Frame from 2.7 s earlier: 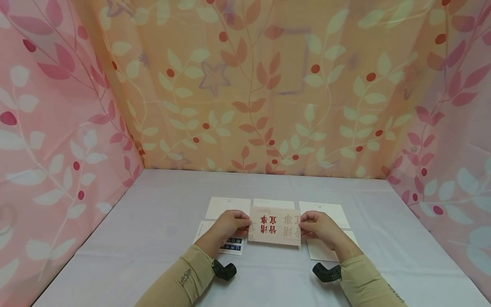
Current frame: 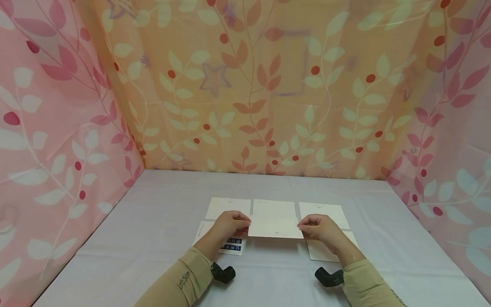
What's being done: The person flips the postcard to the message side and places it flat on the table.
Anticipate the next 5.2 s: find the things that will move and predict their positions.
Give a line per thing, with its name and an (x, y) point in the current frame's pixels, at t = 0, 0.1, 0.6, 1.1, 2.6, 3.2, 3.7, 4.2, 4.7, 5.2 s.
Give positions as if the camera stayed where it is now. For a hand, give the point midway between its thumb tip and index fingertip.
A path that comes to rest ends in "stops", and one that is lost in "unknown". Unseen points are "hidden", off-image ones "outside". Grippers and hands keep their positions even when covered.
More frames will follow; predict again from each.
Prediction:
postcard with red characters: (275, 226) (275, 227) (276, 228) (276, 231) (277, 240) stops
left hand: (250, 224) (250, 224) (250, 225) (249, 227) (249, 232) (249, 231) (248, 231) (241, 226) (228, 226) (210, 226)
right hand: (298, 229) (298, 230) (300, 228) (300, 231) (299, 240) (299, 240) (299, 237) (291, 230) (270, 228) (253, 234)

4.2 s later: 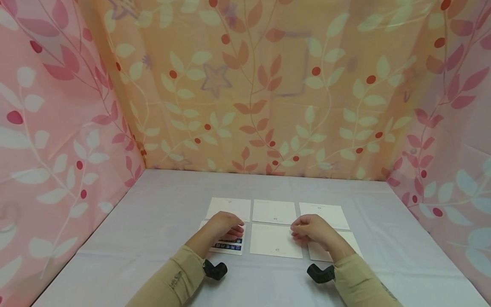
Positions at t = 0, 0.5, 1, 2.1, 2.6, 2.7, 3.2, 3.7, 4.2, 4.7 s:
postcard with blue stripes: (220, 238) (220, 238) (220, 238) (220, 238) (218, 237) (218, 238) (218, 236) (221, 232) (224, 231) (224, 227)
left hand: (241, 225) (228, 225) (211, 226) (190, 224) (194, 227) (195, 228) (195, 228) (196, 227) (199, 224) (197, 221)
right hand: (291, 230) (271, 228) (253, 234) (243, 237) (243, 237) (243, 237) (243, 238) (243, 236) (247, 233) (246, 230)

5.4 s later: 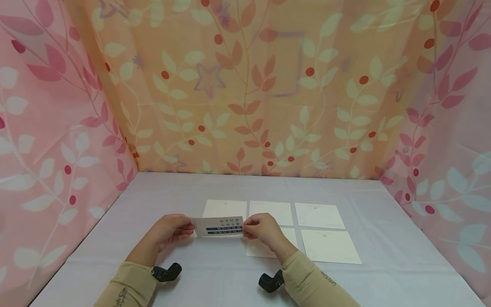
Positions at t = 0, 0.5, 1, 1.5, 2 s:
left hand: (190, 222) (191, 228) (192, 232) (192, 236) (192, 238)

